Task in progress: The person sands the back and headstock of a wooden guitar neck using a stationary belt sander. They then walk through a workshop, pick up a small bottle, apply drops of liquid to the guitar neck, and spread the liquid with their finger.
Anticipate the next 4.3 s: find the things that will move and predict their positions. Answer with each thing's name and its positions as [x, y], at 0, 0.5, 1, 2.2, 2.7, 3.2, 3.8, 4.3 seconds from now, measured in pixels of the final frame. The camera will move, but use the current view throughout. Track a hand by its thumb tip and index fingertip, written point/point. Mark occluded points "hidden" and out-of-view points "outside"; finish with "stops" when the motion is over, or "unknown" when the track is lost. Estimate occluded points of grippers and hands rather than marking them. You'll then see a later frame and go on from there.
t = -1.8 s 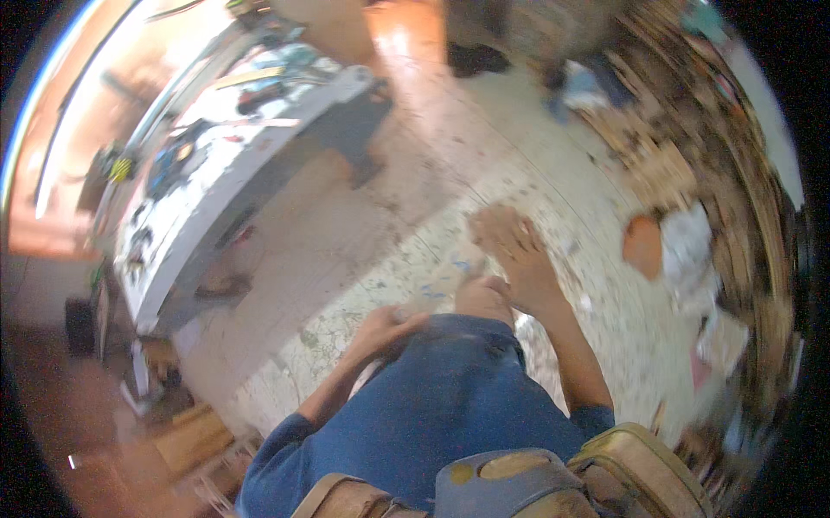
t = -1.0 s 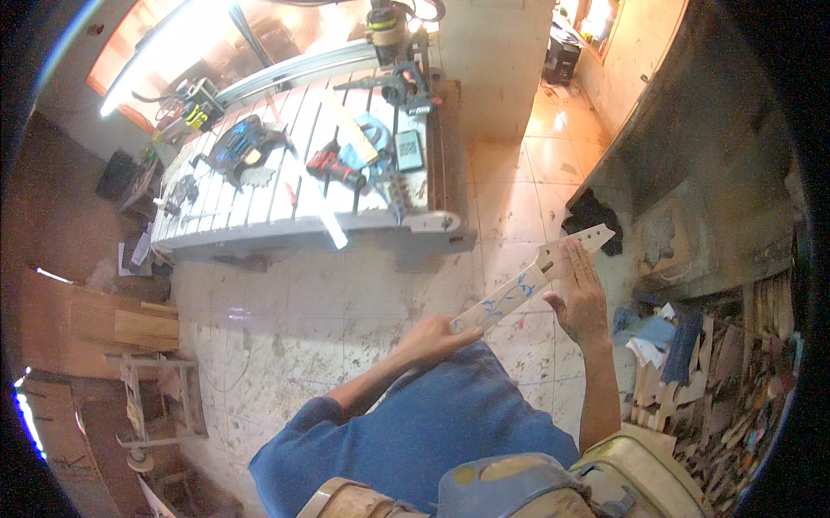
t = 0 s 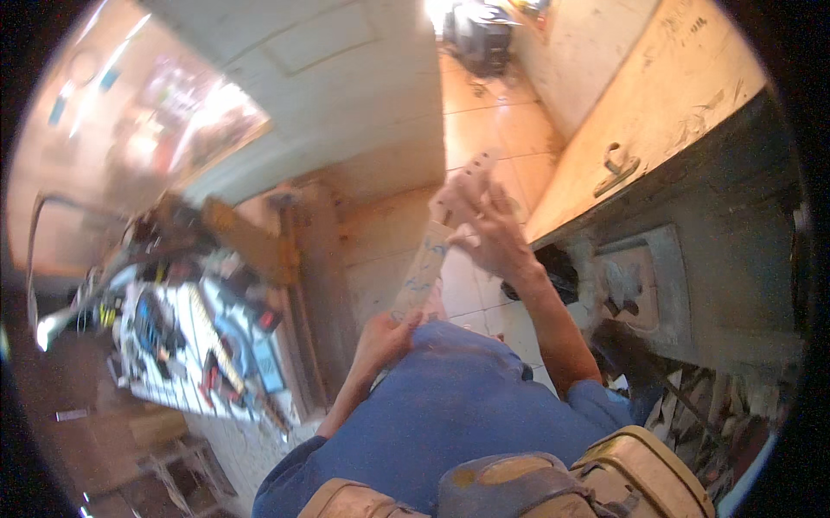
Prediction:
wooden guitar neck with blue vine inlay: [423, 272] [461, 123] [489, 64] [426, 4] [361, 1] [323, 13] [287, 50] [268, 44]
left hand: [419, 311]/[408, 335] [439, 145]/[430, 163] [483, 72]/[478, 89] [441, 6]/[448, 14] outside/[392, 2] [352, 3]/[357, 8] [309, 32]/[317, 37] [276, 25]/[284, 23]
right hand: [454, 234]/[461, 187] [494, 75]/[505, 60] [541, 25]/[543, 30] outside [392, 2]/[397, 12] [345, 12]/[346, 17] [264, 46]/[266, 50] [197, 111]/[190, 118]

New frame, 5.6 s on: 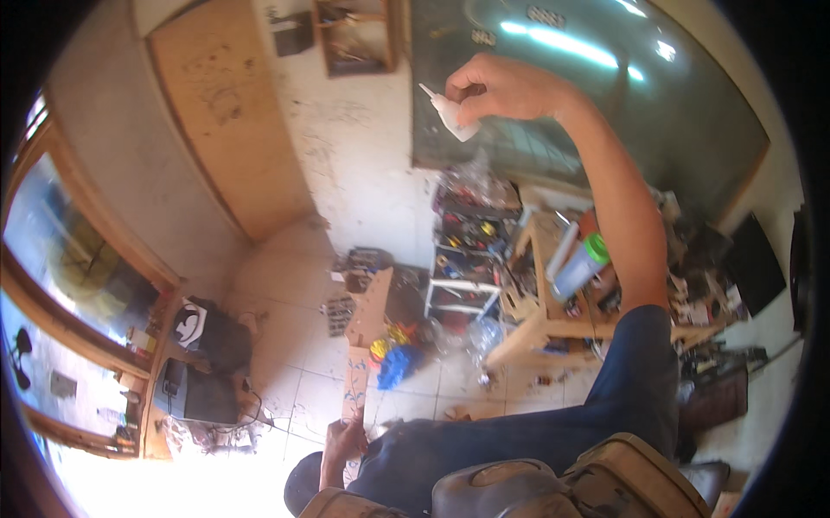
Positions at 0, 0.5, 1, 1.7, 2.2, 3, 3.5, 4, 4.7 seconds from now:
wooden guitar neck with blue vine inlay: [355, 378] [299, 404] [272, 439] [321, 372] [378, 376] [380, 373] [382, 374] [382, 375] [369, 343]
small white glue bottle with thin nozzle: [453, 115] [82, 131] hidden [376, 283] [456, 305] [425, 304] [419, 304] [417, 306] [581, 334]
left hand: [359, 410]/[363, 437] [312, 435]/[329, 457] [295, 460]/[319, 474] [322, 401]/[331, 423] [370, 405]/[370, 426] [375, 405]/[379, 418] [377, 406]/[380, 420] [374, 407]/[379, 423] [366, 372]/[364, 396]
right hand: [463, 121]/[461, 115] [76, 145]/[78, 136] unknown

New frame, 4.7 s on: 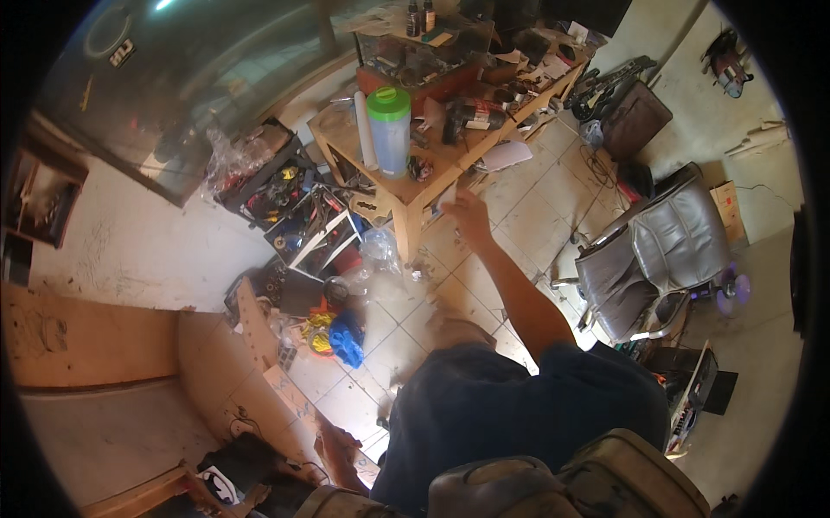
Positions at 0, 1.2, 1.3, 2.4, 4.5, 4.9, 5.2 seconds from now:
wooden guitar neck with blue vine inlay: [292, 395] [433, 319] [447, 320] hidden [588, 305] [511, 410] [427, 476]
small white glue bottle with printed label: hidden hidden hidden [585, 40] [534, 187] [400, 315] [305, 358]
left hand: [315, 418]/[337, 431] [455, 300]/[475, 314] [460, 292]/[479, 306] [522, 106]/[535, 119] [602, 286]/[606, 272] [530, 392]/[543, 370] [444, 467]/[460, 446]
right hand: [442, 209]/[444, 195] [564, 161]/[566, 158] [567, 154]/[568, 152] [595, 61]/[597, 64] [526, 203]/[506, 214] [403, 317]/[385, 320] [315, 358]/[303, 352]

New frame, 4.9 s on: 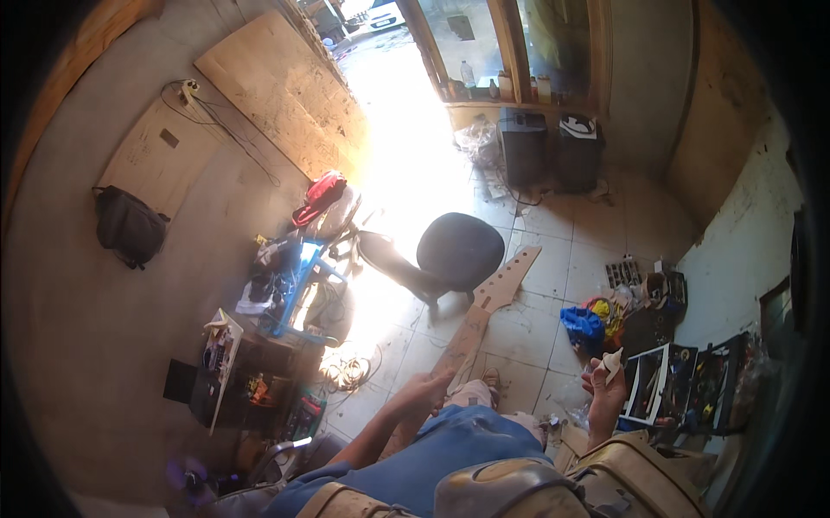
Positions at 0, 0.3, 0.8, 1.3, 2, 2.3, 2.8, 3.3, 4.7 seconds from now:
wooden guitar neck with blue vine inlay: [460, 344] [496, 251] [560, 152] [622, 124] [659, 115] [667, 109] [667, 105] [666, 101] [663, 98]
small white glue bottle with printed label: [611, 366] [645, 284] [667, 173] [676, 106] [693, 89] [697, 89] [697, 89] [695, 87] [691, 85]
left hand: [451, 368]/[444, 393] [491, 266]/[486, 292] [557, 158]/[551, 179] [611, 124]/[599, 133] [652, 111]/[645, 120] [660, 105]/[652, 115] [661, 98]/[653, 111] [659, 95]/[650, 107] [655, 91]/[645, 103]
right hand: [600, 368]/[607, 357] [635, 290]/[641, 288] [661, 182]/[665, 181] [675, 120]/[681, 118] [694, 102]/[697, 99] [698, 100]/[701, 98] [698, 99]/[702, 99] [696, 96]/[700, 97] [692, 95]/[697, 97]

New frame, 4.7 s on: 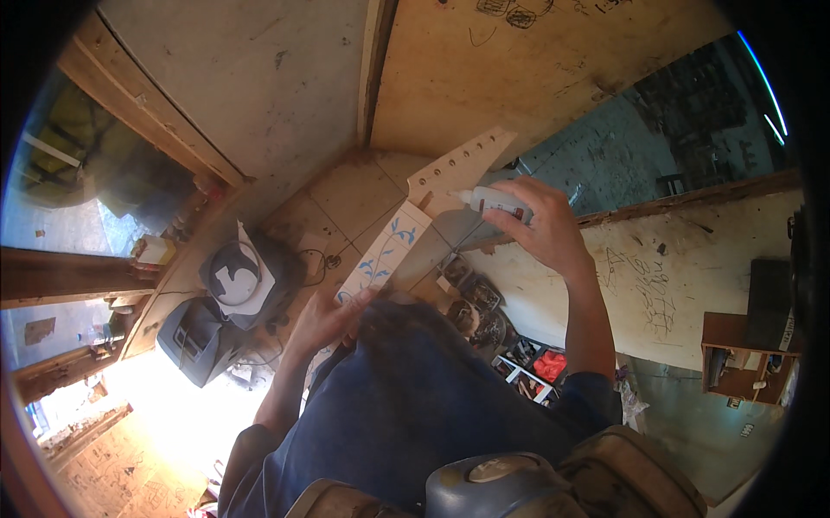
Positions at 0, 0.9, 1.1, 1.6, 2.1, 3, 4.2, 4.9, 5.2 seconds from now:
small white glue bottle with printed label: [497, 203] [485, 207] [483, 199] [483, 199] [481, 197] [476, 196] [483, 189] stops
left hand: [372, 289]/[359, 316] [366, 289]/[347, 318] [365, 287]/[344, 321] [364, 288]/[347, 319] [362, 287]/[347, 315] [358, 285]/[346, 312] stops
right hand: [490, 216]/[497, 191] [477, 217]/[485, 194] [476, 209]/[484, 187] [475, 209]/[483, 188] [474, 208]/[482, 187] [470, 206]/[477, 183] [476, 199]/[483, 177] stops

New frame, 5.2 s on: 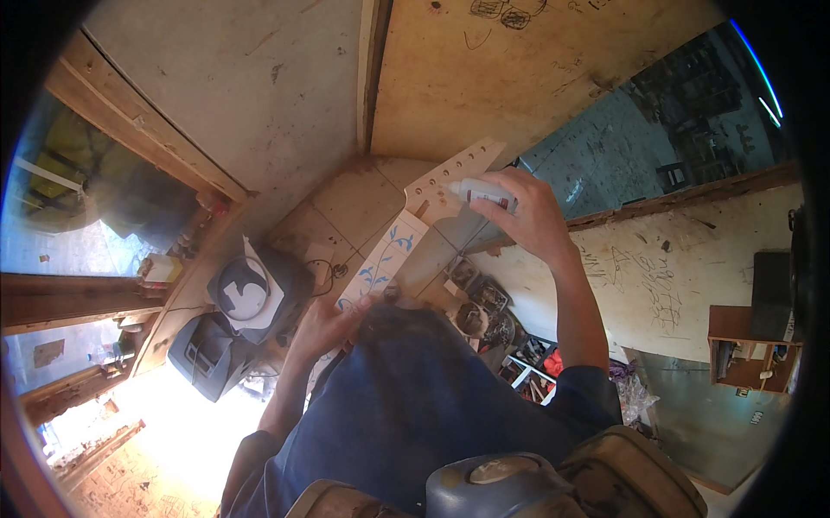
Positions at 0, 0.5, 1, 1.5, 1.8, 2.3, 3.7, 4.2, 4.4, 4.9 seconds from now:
wooden guitar neck with blue vine inlay: [385, 259] [385, 259] [385, 259] [383, 257] [383, 257] [382, 257] [377, 253] [375, 250] [373, 244] [407, 203]
small white glue bottle with printed label: [485, 196] [489, 196] [490, 195] [503, 192] [500, 193] [499, 193] [493, 190] [494, 186] [524, 168] [543, 216]
left hand: [371, 298]/[357, 320] [370, 296]/[361, 315] [371, 296]/[362, 317] [368, 295]/[357, 317] [368, 294]/[358, 316] [367, 293]/[356, 318] [361, 288]/[345, 323] [359, 284]/[343, 315] [353, 279]/[342, 309] [387, 231]/[377, 250]
right hand: [478, 206]/[485, 183] [481, 208]/[488, 185] [481, 204]/[488, 183] [495, 201]/[505, 181] [493, 201]/[502, 181] [493, 200]/[500, 181] [483, 199]/[493, 180] [485, 193]/[494, 176] [519, 172]/[524, 157] [542, 218]/[542, 207]

